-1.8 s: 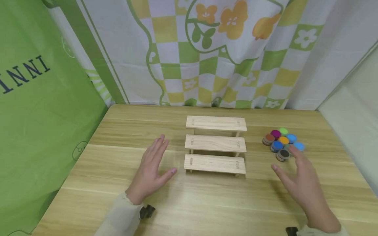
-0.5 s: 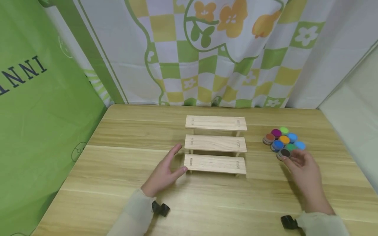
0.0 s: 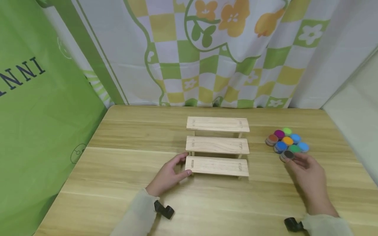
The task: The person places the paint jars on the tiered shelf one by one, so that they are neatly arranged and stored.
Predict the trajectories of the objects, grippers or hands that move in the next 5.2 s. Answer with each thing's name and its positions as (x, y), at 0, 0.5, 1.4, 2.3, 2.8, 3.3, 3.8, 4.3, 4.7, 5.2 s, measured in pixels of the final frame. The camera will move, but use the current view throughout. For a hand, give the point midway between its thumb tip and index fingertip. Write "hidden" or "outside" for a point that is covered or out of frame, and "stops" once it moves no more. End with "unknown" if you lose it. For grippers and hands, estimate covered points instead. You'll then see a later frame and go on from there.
black paint jar: (287, 156) (287, 156) (287, 156) (288, 156) (288, 156) (287, 156) (279, 154) (269, 151) (261, 149) (253, 145)
right hand: (291, 156) (290, 156) (289, 156) (290, 156) (290, 156) (288, 156) (282, 154) (271, 151) (264, 149) (256, 145)

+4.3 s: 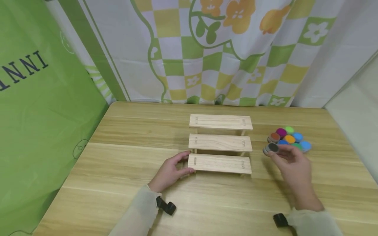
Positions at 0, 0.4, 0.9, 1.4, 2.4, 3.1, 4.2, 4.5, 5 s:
black paint jar: (271, 149) (264, 147) (256, 143) (248, 137) (227, 128) (212, 121) (198, 117) (195, 116) (195, 115)
right hand: (274, 149) (267, 147) (258, 143) (251, 138) (230, 129) (214, 122) (201, 117) (203, 118) (200, 116)

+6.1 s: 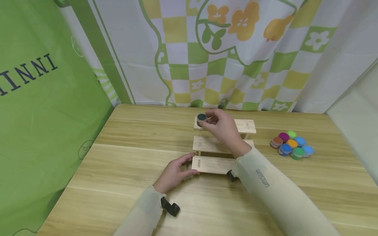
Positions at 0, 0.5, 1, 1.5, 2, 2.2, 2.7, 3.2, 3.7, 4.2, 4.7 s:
right hand: (204, 119) (211, 122) (217, 124) (224, 128) (240, 133) (245, 135) (257, 134) (271, 133) (286, 131) (298, 133) (308, 138)

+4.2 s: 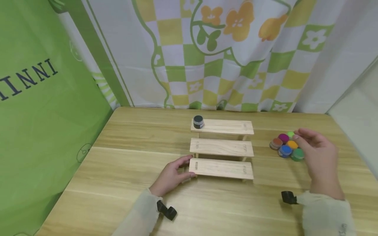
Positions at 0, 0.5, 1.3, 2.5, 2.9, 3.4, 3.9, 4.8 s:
light blue paint jar: (308, 152) (308, 152) (308, 152) (309, 152) (311, 150) (314, 147) (306, 142) (297, 138)
right hand: (297, 133) (308, 138) (315, 146) (309, 149) (310, 148) (314, 145) (306, 140) (298, 136)

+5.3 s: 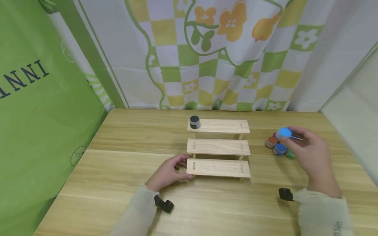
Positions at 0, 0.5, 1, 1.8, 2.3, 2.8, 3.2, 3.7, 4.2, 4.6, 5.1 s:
light blue paint jar: (283, 134) (272, 134) (255, 133) (228, 126) (222, 124) (220, 123) stops
right hand: (285, 133) (274, 133) (256, 132) (230, 125) (223, 123) (222, 122) (221, 122) (221, 121) (220, 121) (221, 121) (228, 123)

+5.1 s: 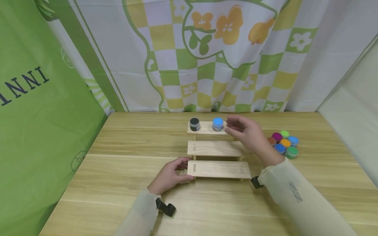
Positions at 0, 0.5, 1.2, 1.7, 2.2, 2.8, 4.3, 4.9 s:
right hand: (227, 124) (236, 129) (249, 132) (257, 134) (267, 135) (276, 137) (297, 145) (293, 147)

